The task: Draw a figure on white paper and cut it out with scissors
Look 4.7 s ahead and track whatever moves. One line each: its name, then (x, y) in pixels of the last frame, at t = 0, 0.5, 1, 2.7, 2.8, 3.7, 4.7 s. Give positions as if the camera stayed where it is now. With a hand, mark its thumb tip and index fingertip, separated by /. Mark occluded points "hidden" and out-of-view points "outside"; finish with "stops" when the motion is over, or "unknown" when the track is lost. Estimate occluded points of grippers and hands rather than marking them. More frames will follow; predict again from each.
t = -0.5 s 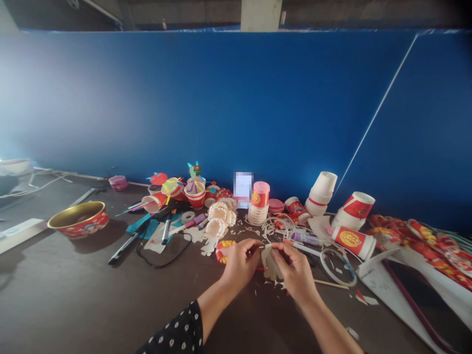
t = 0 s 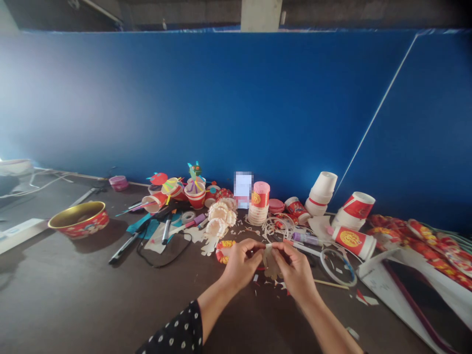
white paper cutout figure: (271, 264) (269, 264) (265, 263) (253, 278) stops
red and yellow fringed paper cup ring: (224, 252) (224, 252) (224, 252) hidden (247, 240) (250, 245) (250, 246)
right hand: (272, 251)/(267, 247) (270, 251)/(264, 249) (267, 253)/(262, 255) (253, 265)/(253, 275) stops

